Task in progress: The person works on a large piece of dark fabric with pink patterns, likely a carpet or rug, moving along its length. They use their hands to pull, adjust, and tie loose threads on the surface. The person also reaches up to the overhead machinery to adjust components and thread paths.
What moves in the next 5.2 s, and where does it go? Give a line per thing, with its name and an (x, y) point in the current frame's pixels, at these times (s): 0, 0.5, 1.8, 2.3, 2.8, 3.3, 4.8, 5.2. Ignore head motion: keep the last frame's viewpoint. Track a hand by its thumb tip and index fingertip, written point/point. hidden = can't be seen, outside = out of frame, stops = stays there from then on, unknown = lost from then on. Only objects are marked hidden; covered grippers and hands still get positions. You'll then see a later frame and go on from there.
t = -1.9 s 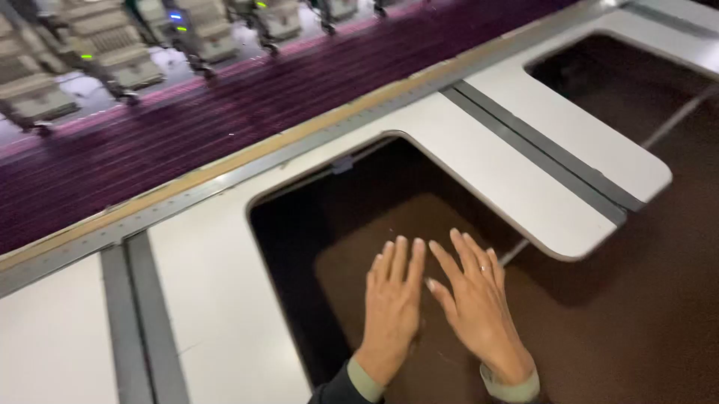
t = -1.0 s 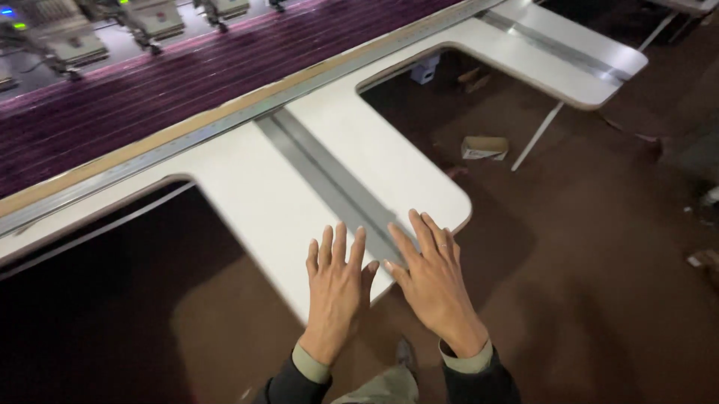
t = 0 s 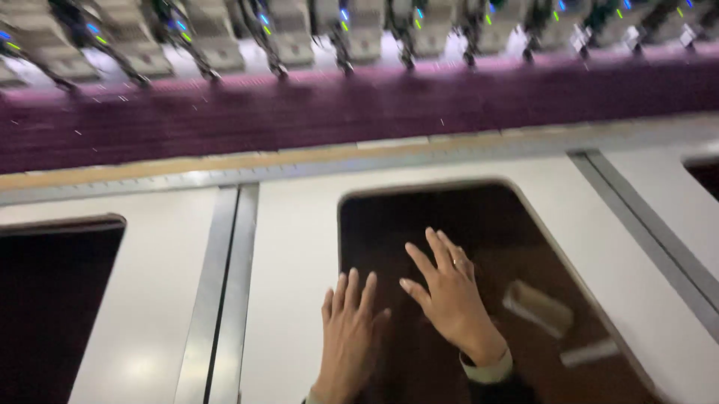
left hand: (386, 311)/(373, 276) (369, 185)/(352, 164) (350, 163)/(345, 154) (389, 184)/(390, 181) (364, 108)/(361, 104) (356, 94)/(354, 94) (362, 95)/(362, 90) (369, 96)/(369, 96)
right hand: (404, 282)/(408, 248) (419, 140)/(420, 118) (360, 98)/(357, 87) (374, 96)/(370, 86) (376, 102)/(377, 89) (376, 105)/(380, 98) (375, 101)/(375, 100) (383, 97)/(384, 93)

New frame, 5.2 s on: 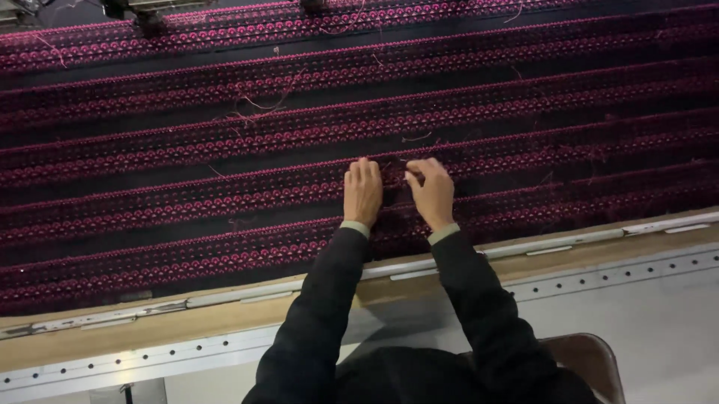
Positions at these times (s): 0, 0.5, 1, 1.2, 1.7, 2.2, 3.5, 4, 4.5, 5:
bunch of loose pink threads: (402, 177) (408, 141) (416, 126) (409, 135) (407, 129) (410, 132) (401, 137) (401, 132) (401, 128) (398, 186)
left hand: (372, 171)/(372, 172) (375, 159)/(376, 153) (381, 141)/(379, 142) (385, 148)/(381, 138) (370, 137)/(371, 133) (381, 138)/(381, 137) (385, 141)/(381, 141) (386, 142)/(377, 132) (372, 127)/(373, 131) (384, 185)/(380, 180)
right hand: (407, 174)/(409, 167) (409, 136)/(413, 140) (421, 119)/(417, 121) (413, 137)/(416, 133) (414, 139)/(415, 134) (411, 134)/(417, 130) (412, 121)/(407, 125) (405, 143)/(413, 139) (404, 121)/(404, 126) (402, 202)/(406, 182)

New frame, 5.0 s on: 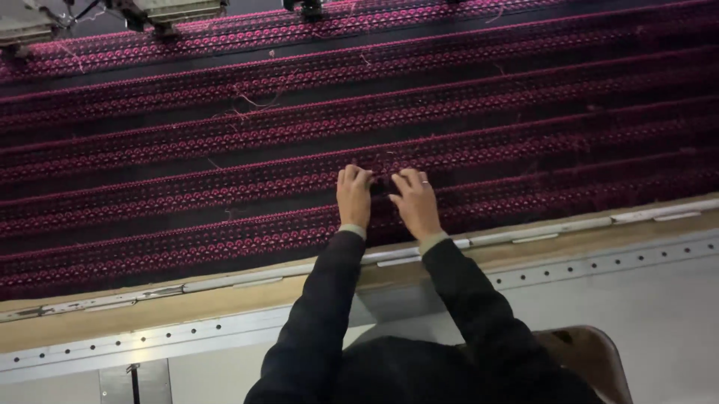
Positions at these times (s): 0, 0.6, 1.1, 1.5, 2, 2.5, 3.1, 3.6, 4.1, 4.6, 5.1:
bunch of loose pink threads: (385, 180) (407, 190) (410, 189) (398, 191) (419, 192) (399, 197) (426, 207) (438, 224) (443, 226) (447, 195) (442, 177)
left hand: (372, 179)/(368, 175) (377, 149)/(381, 149) (373, 196)/(375, 197) (391, 192)/(396, 181) (392, 175)/(395, 172) (381, 170)/(381, 168) (428, 225)/(427, 220) (431, 227)/(438, 223) (411, 145)/(404, 143) (396, 137)/(397, 136) (411, 153)/(406, 145)
right hand: (389, 195)/(393, 176) (413, 184)/(411, 185) (420, 185)/(417, 187) (403, 198)/(403, 185) (426, 189)/(428, 186) (400, 194)/(403, 197) (430, 207)/(425, 212) (442, 230)/(442, 232) (444, 230)/(442, 234) (448, 194)/(442, 205) (442, 179)/(438, 187)

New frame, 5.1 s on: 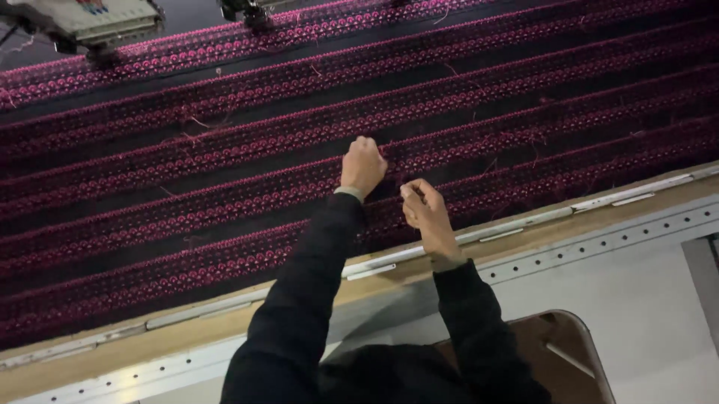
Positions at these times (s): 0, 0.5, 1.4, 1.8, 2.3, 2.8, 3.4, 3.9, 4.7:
bunch of loose pink threads: (402, 185) (415, 180) (447, 238) (422, 271) (379, 221) (323, 200) (307, 192) (287, 153) (284, 176)
left hand: (377, 159)/(371, 151) (375, 126)/(376, 126) (446, 251)/(463, 249) (402, 276)/(416, 264) (257, 170)/(265, 162) (256, 145)/(227, 119) (253, 161)/(256, 154) (297, 179)/(290, 175) (189, 147)/(193, 148)
right hand: (402, 187)/(400, 196) (414, 179)/(411, 189) (446, 241)/(441, 235) (436, 277)/(436, 297) (384, 217)/(379, 238) (325, 197)/(328, 221) (307, 194)/(307, 213) (275, 145)/(285, 144) (285, 169)/(291, 187)

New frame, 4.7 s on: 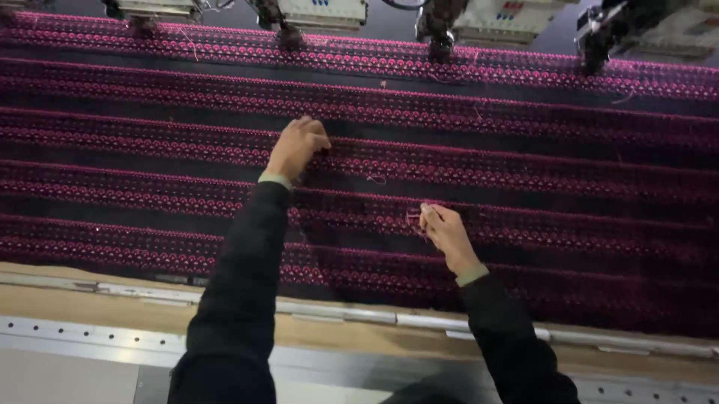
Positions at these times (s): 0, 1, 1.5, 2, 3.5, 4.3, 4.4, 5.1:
bunch of loose pink threads: (419, 211) (376, 177) (379, 176) (354, 189) stops
left hand: (325, 146)/(327, 149) (277, 126)/(281, 117) (308, 174)/(308, 178) (310, 164)/(309, 161) (313, 176)/(317, 176) (319, 179)/(316, 178) (314, 178)/(315, 175) (311, 178)/(310, 178)
right hand: (423, 205)/(422, 225) (377, 180)/(374, 191) (377, 185)/(373, 195) (350, 194)/(345, 202) (348, 197)/(347, 206) stops

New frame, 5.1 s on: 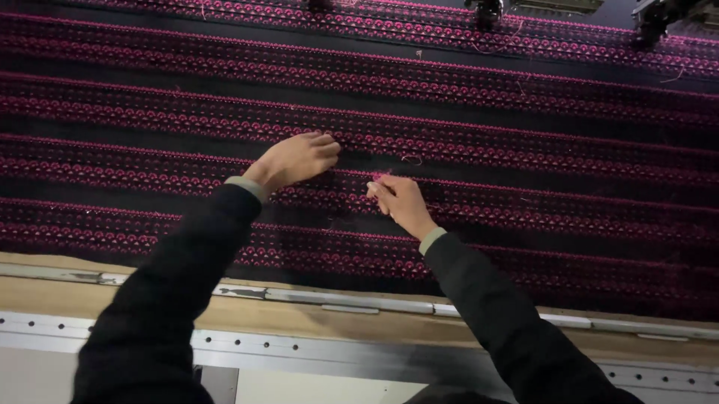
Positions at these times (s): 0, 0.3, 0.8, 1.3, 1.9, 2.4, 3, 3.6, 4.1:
bunch of loose pink threads: (380, 177) (382, 179) (379, 176) (373, 177) (390, 191) (387, 204) (358, 210) (355, 219) (363, 215)
left hand: (332, 161)/(331, 162) (327, 162)/(335, 156) (324, 166)/(330, 157) (350, 198)/(351, 196) (326, 223)/(317, 218) (318, 222)/(319, 222) (334, 221)/(325, 221) (329, 233)/(332, 231) (340, 216)/(336, 217)
right hand: (371, 184)/(370, 195) (374, 184)/(371, 193) (369, 183)/(368, 194) (367, 183)/(366, 193) (386, 203)/(380, 212) (379, 213)/(377, 221) (352, 225)/(351, 212) (350, 229)/(350, 219) (362, 223)/(361, 212)

